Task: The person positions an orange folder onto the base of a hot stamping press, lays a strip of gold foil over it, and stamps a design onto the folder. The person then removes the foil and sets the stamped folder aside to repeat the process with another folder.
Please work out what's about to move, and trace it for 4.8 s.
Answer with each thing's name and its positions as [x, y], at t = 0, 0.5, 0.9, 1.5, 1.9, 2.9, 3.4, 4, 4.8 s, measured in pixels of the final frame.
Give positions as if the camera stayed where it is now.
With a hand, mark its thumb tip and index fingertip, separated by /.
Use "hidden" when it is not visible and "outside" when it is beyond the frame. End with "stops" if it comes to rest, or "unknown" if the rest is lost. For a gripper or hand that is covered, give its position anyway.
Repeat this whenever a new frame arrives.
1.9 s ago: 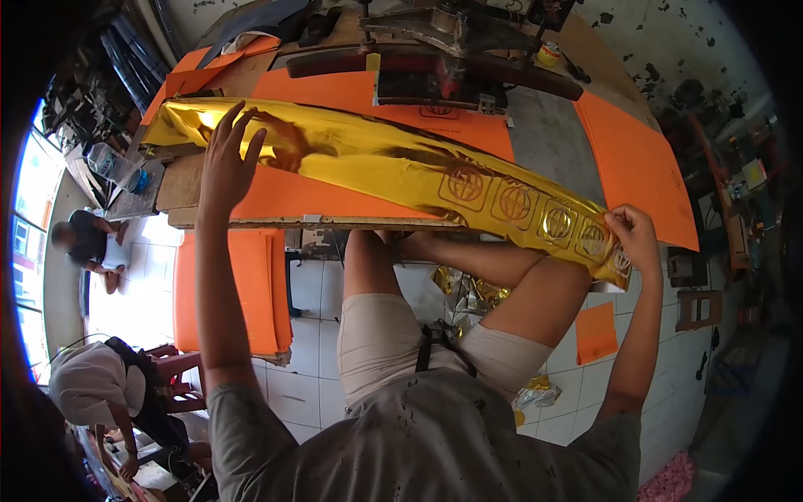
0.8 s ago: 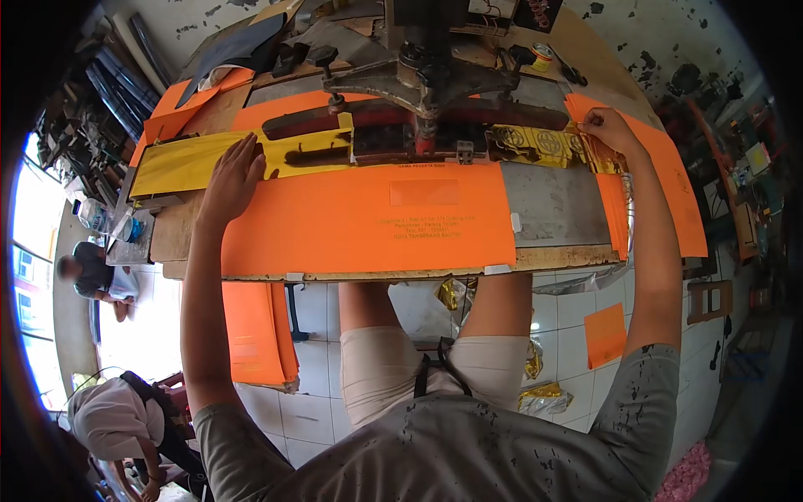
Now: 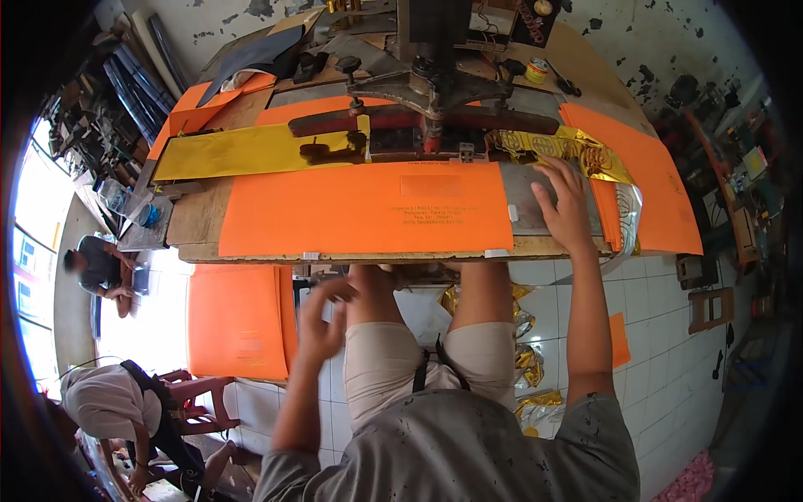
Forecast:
gold foil strip: [345, 148] [410, 154] [401, 182] [352, 267] [321, 355] [296, 355] [356, 321] stops
orange folder: [370, 186] [370, 186] [370, 186] [370, 186] [370, 186] [370, 186] [370, 186] [357, 184] [336, 207]
left hand: [345, 300]/[347, 282] [415, 343]/[420, 334] [416, 343]/[425, 329] [425, 332]/[431, 301] [271, 361]/[286, 331] [210, 347]/[206, 345] [248, 267]/[228, 249] [220, 220]/[205, 200] [186, 260]/[174, 243]
right hand: [535, 187]/[540, 169] [528, 195]/[531, 177] [537, 268]/[538, 242] [502, 395]/[503, 368] [492, 360]/[492, 337] [531, 285]/[553, 252] [497, 281]/[508, 244] [478, 259]/[477, 236] [471, 255]/[458, 239]

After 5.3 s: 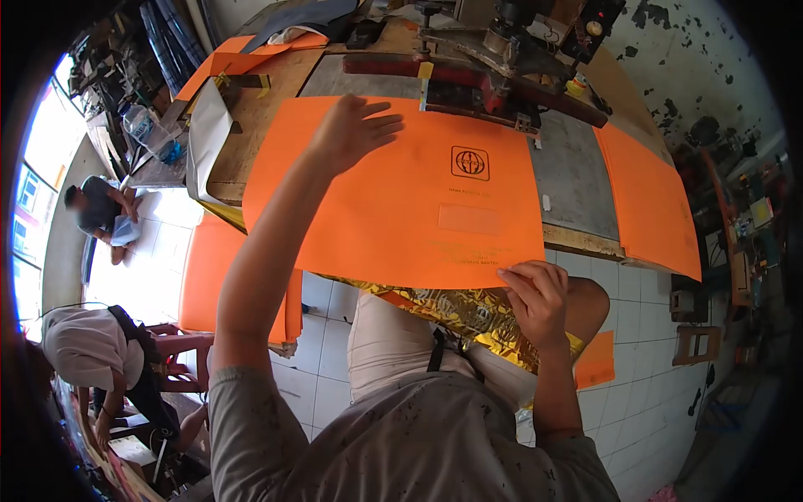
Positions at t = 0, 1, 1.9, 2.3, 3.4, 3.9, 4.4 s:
orange folder: [395, 191] [408, 200] [410, 174] [418, 170] [426, 167] [423, 167] [421, 175]
left hand: [361, 98]/[385, 103] [416, 205]/[411, 174] [436, 204]/[398, 150] [437, 205]/[410, 151] [438, 206]/[408, 151] [438, 205]/[407, 153] [430, 201]/[409, 155]
right hand: [509, 291]/[504, 274] [509, 314]/[505, 297] [495, 236]/[512, 201] [478, 215]/[494, 178] [475, 207]/[492, 168] [460, 236]/[463, 190] [526, 265]/[526, 260]

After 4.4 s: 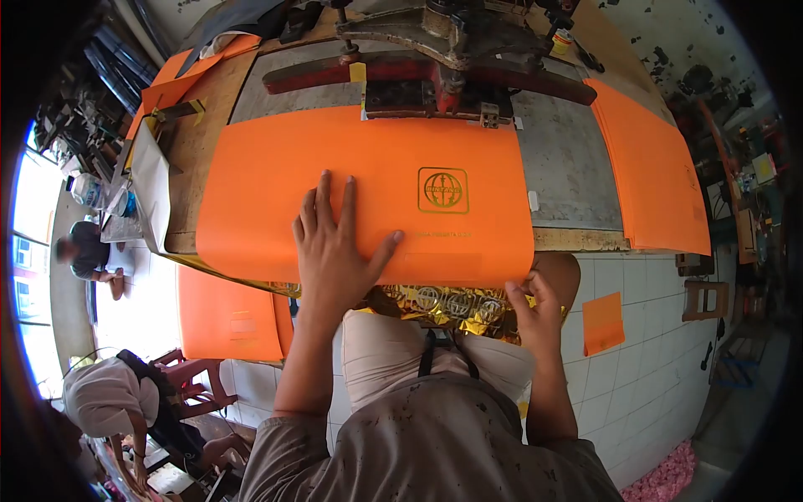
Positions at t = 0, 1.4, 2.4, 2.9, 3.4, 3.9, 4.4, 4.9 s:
orange folder: [370, 198] [405, 264] [646, 165] [652, 173] stops
orange folder: [230, 316] [230, 316] [230, 316] [225, 312] [209, 312] [213, 315] [208, 316] [207, 312]
left hand: [383, 231]/[349, 180] [241, 321]/[219, 292] [488, 321]/[494, 289] [271, 324]/[253, 321] [224, 336]/[229, 335] [225, 334]/[231, 334] [221, 337]/[220, 333] [213, 337]/[205, 334]
right hand: [511, 284]/[512, 275] [546, 319]/[558, 279] [661, 209]/[667, 192] [656, 217]/[669, 196] [578, 283]/[591, 258] stops

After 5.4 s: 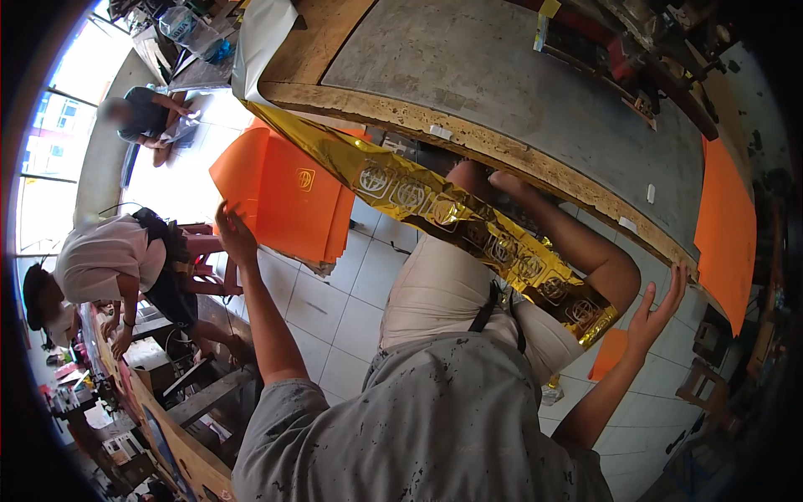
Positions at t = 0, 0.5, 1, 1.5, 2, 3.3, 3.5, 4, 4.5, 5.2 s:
orange folder: [245, 178] [324, 221] [458, 397] [548, 243] [532, 202] [577, 87] [572, 86] [572, 93] [569, 94] [564, 96]
left hand: [230, 211]/[227, 200] [320, 267]/[320, 265] [312, 308]/[280, 287] [324, 223]/[322, 199] [301, 172]/[282, 135] [414, 127]/[430, 108] [419, 139]/[433, 106] [424, 141]/[431, 113] [448, 138]/[447, 106] [448, 141]/[448, 109]
right hand: [657, 283]/[676, 264] [404, 306]/[405, 248] [438, 338]/[417, 304] [642, 280]/[647, 256] [646, 233]/[660, 219] [637, 239]/[644, 213] [636, 244]/[645, 209] [636, 253]/[649, 221] [638, 242]/[654, 211] [636, 243]/[653, 218]

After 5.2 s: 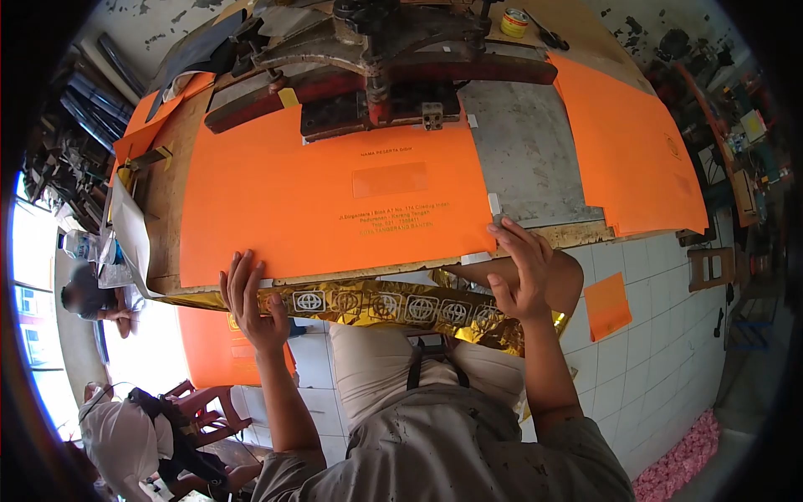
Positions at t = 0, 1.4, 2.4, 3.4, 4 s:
gold foil strip: [364, 302] [364, 302] [364, 302] [333, 310] [304, 332]
orange folder: [335, 191] [321, 177] [322, 180] [325, 195] [325, 195]
left hand: [271, 290]/[260, 262] [280, 290]/[260, 263] [279, 288]/[261, 266] [219, 321]/[198, 328] [177, 364]/[166, 351]
right hand: [492, 271]/[499, 234] [484, 274]/[486, 239] [485, 278]/[487, 242] [472, 312]/[478, 297] [432, 361]/[449, 349]

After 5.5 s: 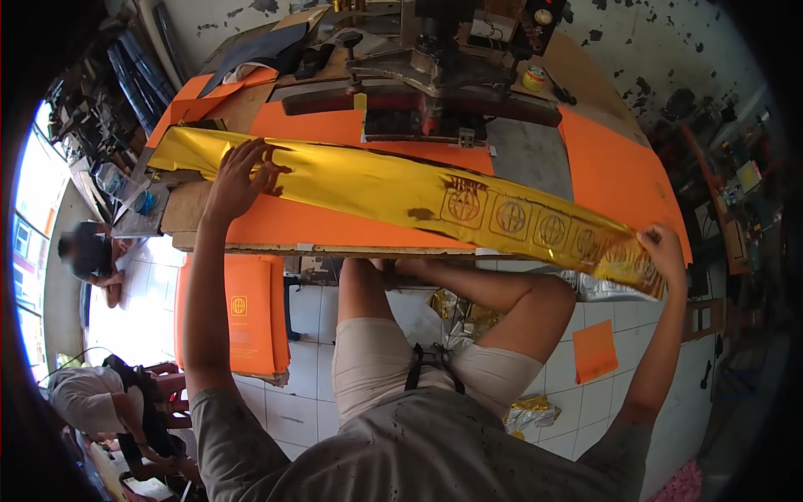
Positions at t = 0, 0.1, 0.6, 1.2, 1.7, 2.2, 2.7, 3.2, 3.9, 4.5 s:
gold foil strip: [401, 191] [407, 182] [393, 158] [351, 147] [349, 147] [347, 139] [347, 139] [347, 139] [387, 178] [355, 238]
left hand: [266, 165]/[264, 145] [269, 161]/[269, 144] [276, 142]/[277, 132] [275, 138]/[274, 128] [270, 138]/[270, 127] [300, 269]/[309, 254] [422, 325]/[425, 316] [421, 331]/[426, 320] [446, 328]/[448, 305] [444, 323]/[461, 304]
right hand: [640, 234]/[645, 242] [637, 211]/[643, 216] [606, 150]/[613, 156] [599, 143]/[605, 149] [601, 141]/[604, 140] [530, 202]/[536, 188] [520, 202]/[525, 183] [506, 186]/[508, 164] [521, 256]/[520, 232] [484, 364]/[487, 339]

